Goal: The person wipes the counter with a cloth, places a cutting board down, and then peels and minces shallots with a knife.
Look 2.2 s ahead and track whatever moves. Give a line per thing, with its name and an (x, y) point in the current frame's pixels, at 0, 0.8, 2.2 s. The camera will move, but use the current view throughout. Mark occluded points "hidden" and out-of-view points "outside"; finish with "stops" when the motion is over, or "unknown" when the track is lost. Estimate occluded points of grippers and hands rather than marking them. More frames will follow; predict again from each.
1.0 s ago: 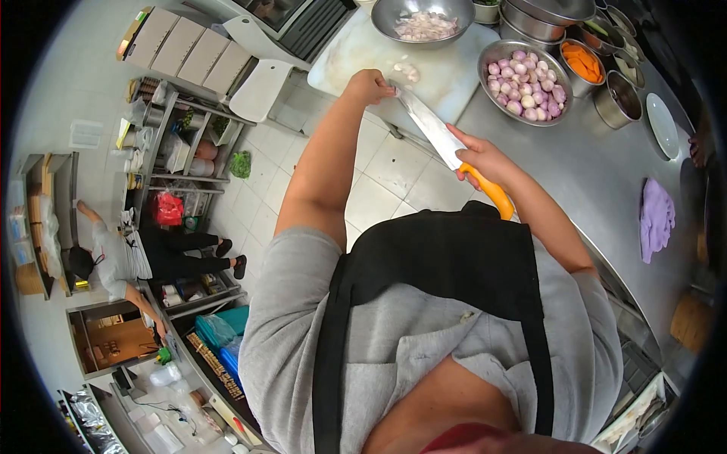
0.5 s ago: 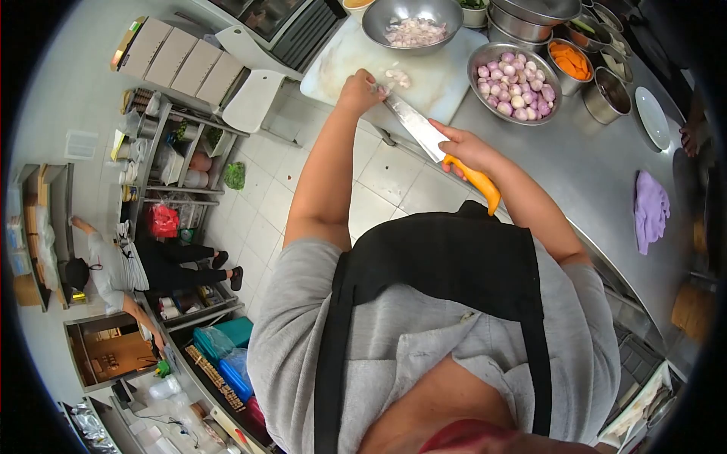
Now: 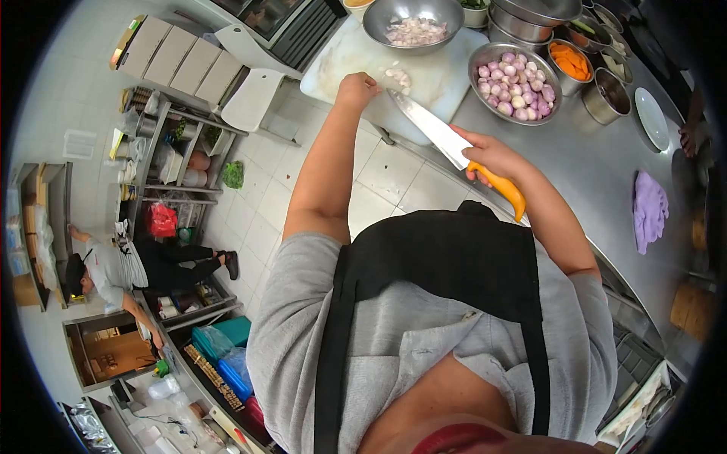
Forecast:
yellow-handled chef's knife: (463, 154) (448, 152) (454, 159)

